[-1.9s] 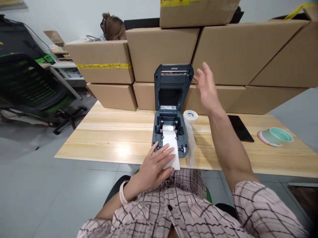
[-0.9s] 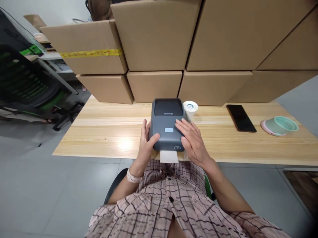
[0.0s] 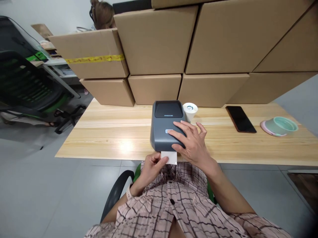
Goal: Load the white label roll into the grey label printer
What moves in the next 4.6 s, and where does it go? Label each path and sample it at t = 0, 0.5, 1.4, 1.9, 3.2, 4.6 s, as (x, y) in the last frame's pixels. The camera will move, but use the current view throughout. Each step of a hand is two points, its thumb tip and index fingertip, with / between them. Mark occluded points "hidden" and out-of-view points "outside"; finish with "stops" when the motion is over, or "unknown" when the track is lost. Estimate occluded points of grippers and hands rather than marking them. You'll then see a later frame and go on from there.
large white label roll: (189, 111) (189, 111) (189, 111) (189, 111) (168, 117) (167, 119)
small white paper roll: hidden hidden (167, 122) (193, 111) hidden (207, 126)
black smartphone: (241, 119) (241, 119) (241, 119) (241, 119) (241, 119) (235, 110)
left hand: (168, 157)/(160, 167) (143, 127)/(141, 123) (159, 124)/(155, 104) (156, 125)/(156, 104) stops
right hand: (170, 143)/(166, 131) (195, 141)/(198, 117) (170, 118)/(166, 120) (184, 118)/(171, 109) (167, 126)/(163, 115) (229, 116)/(224, 114)

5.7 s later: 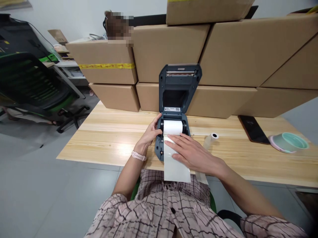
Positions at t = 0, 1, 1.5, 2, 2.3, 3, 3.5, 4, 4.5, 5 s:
grey label printer with hinged lid: (174, 114) (175, 114) (176, 136) (175, 136) (175, 136) (175, 136) (175, 136) (175, 135) (176, 121) (175, 114)
left hand: (162, 133)/(163, 113) (173, 156)/(178, 147) (158, 166)/(157, 157) (166, 143)/(152, 126) (159, 156)/(150, 146) (174, 170)/(171, 178) (151, 152)/(155, 151) (155, 155)/(154, 139) (165, 124)/(158, 107) (164, 133)/(160, 113)
right hand: (172, 157)/(164, 144) (201, 63)/(188, 63) (194, 146)/(182, 138) (191, 151)/(183, 141) (186, 151)/(178, 138) (183, 154)/(175, 141) (198, 156)/(197, 133) (197, 161)/(194, 139) (194, 101)/(207, 75) (171, 120)/(168, 96)

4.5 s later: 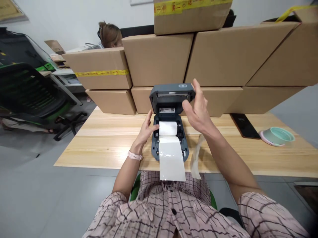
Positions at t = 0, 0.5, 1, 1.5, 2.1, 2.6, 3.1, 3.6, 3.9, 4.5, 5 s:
grey label printer with hinged lid: (170, 121) (169, 115) (169, 115) (169, 115) (169, 115) (169, 115) (169, 115) (169, 115) (169, 115) (170, 134) (169, 134)
large white label roll: (168, 128) (168, 128) (173, 123) (191, 118) stops
small white paper roll: (206, 135) (206, 135) (206, 135) (206, 135) (222, 138) (167, 132) (168, 135) stops
left hand: (160, 125)/(153, 109) (159, 134)/(155, 115) (158, 134)/(152, 115) (159, 134)/(155, 114) (159, 134)/(156, 114) (161, 134)/(155, 115) (161, 133)/(155, 114) (163, 132)/(155, 115) (166, 136)/(156, 117) (154, 150)/(144, 131) (162, 144)/(149, 128)
right hand: (183, 102)/(193, 78) (165, 120)/(160, 98) (176, 134)/(161, 109) (187, 121)/(189, 104) (220, 141)/(206, 137) (162, 136)/(156, 125) (169, 154)/(162, 149) (168, 161)/(160, 151) (193, 120)/(192, 106) (191, 146)/(177, 131) (182, 153)/(175, 144)

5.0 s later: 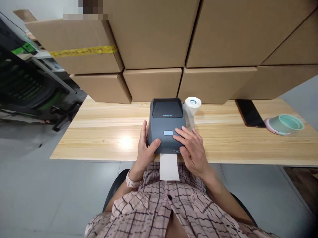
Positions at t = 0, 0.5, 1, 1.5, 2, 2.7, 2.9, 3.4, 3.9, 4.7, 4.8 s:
grey label printer with hinged lid: (167, 126) (167, 128) (169, 125) (169, 110) (168, 104) stops
large white label roll: (192, 106) (192, 106) (192, 106) (192, 106) (192, 106) (192, 106) (192, 106) (192, 106) (189, 102) (166, 118) (166, 119)
small white paper roll: (166, 127) (166, 127) (166, 127) (166, 127) (166, 124) (223, 128) (216, 126) stops
left hand: (159, 137)/(146, 120) (168, 164)/(166, 172) (143, 148)/(144, 136) (161, 122)/(152, 106) (160, 123)/(153, 106) (156, 125)/(150, 105) stops
right hand: (182, 147)/(173, 138) (173, 143)/(168, 134) (187, 148)/(190, 126) (189, 97)/(204, 65) (163, 120)/(164, 123) (220, 133)/(214, 118) (215, 132)/(212, 120) (202, 114)/(197, 98) (182, 116)/(176, 103) (164, 129)/(159, 113) (165, 130)/(160, 115)

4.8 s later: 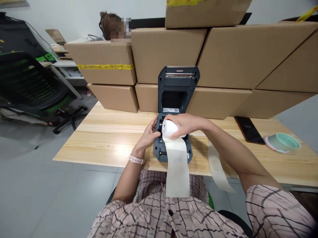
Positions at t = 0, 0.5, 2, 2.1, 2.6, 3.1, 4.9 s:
grey label printer with hinged lid: (173, 114) (173, 114) (174, 115) (175, 117) (175, 134) (174, 137) (173, 137)
left hand: (162, 135)/(159, 115) (163, 133)/(160, 115) (180, 185)/(189, 171) (179, 186)/(187, 176) (164, 152)/(169, 137) (163, 151)/(172, 144) (155, 158)/(150, 141)
right hand: (171, 138)/(166, 124) (167, 138)/(162, 126) (208, 48)/(186, 61) (212, 58)/(185, 70) (187, 166)/(181, 147) (186, 157)/(177, 148) (192, 160)/(194, 143)

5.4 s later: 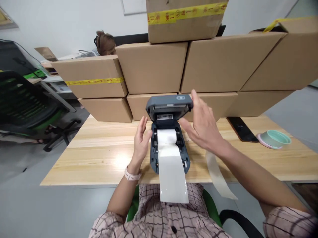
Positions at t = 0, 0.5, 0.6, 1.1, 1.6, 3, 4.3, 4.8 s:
grey label printer with hinged lid: (169, 132) (168, 124) (168, 124) (168, 124) (168, 124) (168, 124) hidden (169, 143)
large white label roll: (167, 137) (167, 137) (166, 137) (194, 123) (188, 125) stops
small white paper roll: (213, 142) (213, 142) (213, 142) (213, 142) (213, 142) (164, 143) (167, 141) hidden
left hand: (150, 132)/(144, 117) (157, 142)/(152, 123) (157, 143)/(152, 123) (161, 142)/(154, 123) (161, 142)/(153, 123) (161, 143)/(154, 123) (181, 196)/(186, 171) (150, 159)/(146, 143)
right hand: (179, 121)/(191, 90) (163, 125)/(156, 109) (163, 142)/(152, 124) (194, 132)/(182, 101) (192, 130)/(192, 109) (172, 152)/(164, 150) unknown

